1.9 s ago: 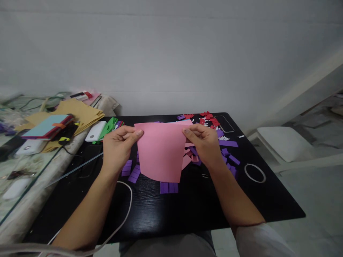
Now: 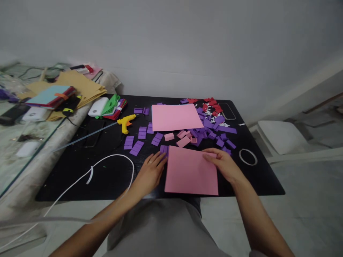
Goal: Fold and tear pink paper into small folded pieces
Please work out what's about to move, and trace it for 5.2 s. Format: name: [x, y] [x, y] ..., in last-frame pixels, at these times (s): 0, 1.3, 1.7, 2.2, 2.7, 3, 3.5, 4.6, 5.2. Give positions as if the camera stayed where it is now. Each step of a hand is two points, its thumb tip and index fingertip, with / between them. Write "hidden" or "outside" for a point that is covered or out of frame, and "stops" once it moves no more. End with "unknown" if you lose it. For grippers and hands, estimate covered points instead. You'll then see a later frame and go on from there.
pink paper sheet: [192, 171] [164, 174] [165, 174] [168, 174] [161, 174] [163, 174] stops
purple folded paper piece: [165, 151] [157, 142] stops
left hand: [160, 168]/[168, 159] [158, 174]/[164, 161] [161, 174]/[162, 161] [166, 170]/[164, 156] [154, 170]/[150, 156] [154, 170]/[151, 157] [154, 170]/[150, 156] [166, 155]/[161, 163] [146, 155]/[141, 167]
right hand: [203, 156]/[201, 153] [168, 173]/[162, 160] [172, 171]/[170, 159] [178, 171]/[177, 158] [168, 164]/[168, 162] [159, 155]/[161, 159] [181, 154]/[183, 159] [172, 161]/[173, 162] [172, 162]/[172, 162]

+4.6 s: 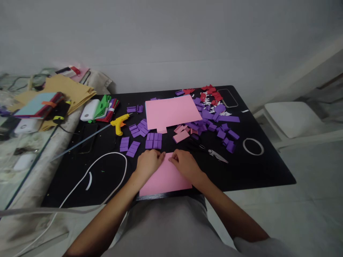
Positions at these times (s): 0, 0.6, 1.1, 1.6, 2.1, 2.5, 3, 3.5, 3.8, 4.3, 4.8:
pink paper sheet: [166, 174] [165, 173] [165, 175] [165, 175] [165, 174] [165, 173] [165, 173] [164, 174] [164, 173] [163, 173] [168, 162]
left hand: [164, 153]/[160, 161] [144, 156]/[140, 168] [141, 155]/[140, 168] [152, 159]/[148, 168] [152, 159]/[148, 168] [161, 156]/[156, 165] [152, 155]/[149, 162] [140, 154]/[138, 162] [146, 161]/[150, 159] [141, 165]/[149, 161] [151, 157]/[152, 151]
right hand: [171, 159]/[172, 159] [171, 159]/[172, 160] [168, 157]/[168, 159] [163, 154]/[165, 158] [183, 150]/[184, 155] [179, 150]/[181, 154] [175, 155]/[175, 155] [182, 179]/[176, 171] [181, 182]/[176, 174] [176, 172]/[176, 170] [188, 130]/[182, 139]

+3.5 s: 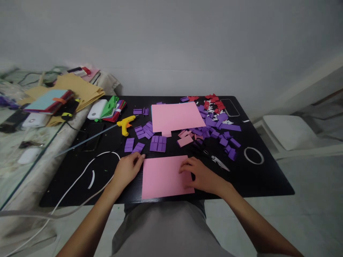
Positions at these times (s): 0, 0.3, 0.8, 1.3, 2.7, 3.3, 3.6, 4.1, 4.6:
pink paper sheet: [167, 176] [166, 176] [167, 175] [173, 164] [172, 164] [170, 187] [163, 180] [164, 179] [167, 178]
left hand: [144, 156]/[141, 163] [150, 163]/[153, 161] [146, 166]/[153, 163] [157, 158]/[157, 153] [155, 163]/[157, 164] [152, 163]/[152, 167] [148, 160]/[147, 161] [164, 176]/[167, 163] [168, 174]/[167, 160]
right hand: [184, 182]/[179, 174] [183, 186]/[178, 178] [179, 175]/[179, 174] [194, 135]/[188, 143] [187, 157]/[185, 149] [181, 167]/[181, 171] [196, 159]/[195, 162] [169, 170]/[161, 163] [181, 168]/[175, 161]

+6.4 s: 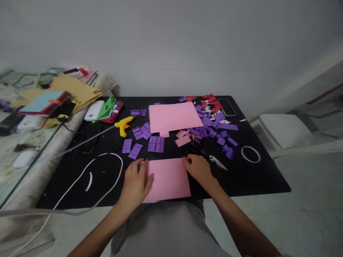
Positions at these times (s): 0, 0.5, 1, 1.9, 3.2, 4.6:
left hand: [152, 173]/[149, 161] [162, 159]/[159, 163] [145, 163]/[142, 160] [147, 177]/[149, 181] [189, 206]/[182, 230] [159, 160]/[165, 158]
right hand: [185, 158]/[187, 164] [185, 158]/[186, 164] [183, 167]/[185, 165] [191, 177]/[185, 168] [170, 193]/[153, 206] [179, 157]/[184, 153]

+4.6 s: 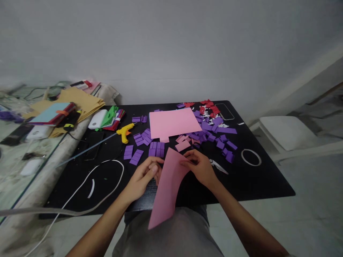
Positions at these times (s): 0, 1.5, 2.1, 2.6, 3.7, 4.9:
left hand: [159, 165]/[165, 164] [159, 160]/[160, 158] [163, 170]/[165, 161] [165, 178]/[164, 162] [165, 175]/[164, 160] [163, 176]/[162, 161]
right hand: [179, 161]/[184, 157] [181, 163]/[175, 158] [171, 172]/[168, 161] [172, 172]/[168, 160] [173, 169]/[167, 158] [173, 169]/[168, 158]

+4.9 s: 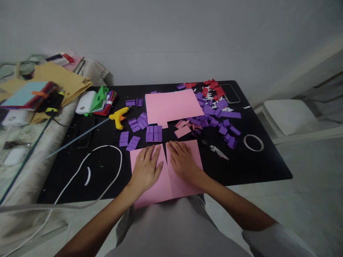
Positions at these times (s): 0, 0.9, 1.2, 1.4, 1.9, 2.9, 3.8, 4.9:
pink paper sheet: [169, 172] [160, 171] [153, 172] [148, 172] [149, 173] [157, 174] [155, 121] [156, 117]
pink paper half sheet: hidden hidden [189, 164] [190, 164] [201, 152] [215, 147] stops
left hand: [162, 162]/[160, 147] [159, 171]/[154, 153] unknown
right hand: [172, 155]/[166, 144] [175, 163]/[172, 149] [179, 162]/[174, 150] [181, 164]/[174, 150] [197, 161]/[180, 157] [169, 163]/[166, 151] [172, 83]/[164, 76] [164, 96]/[184, 111]

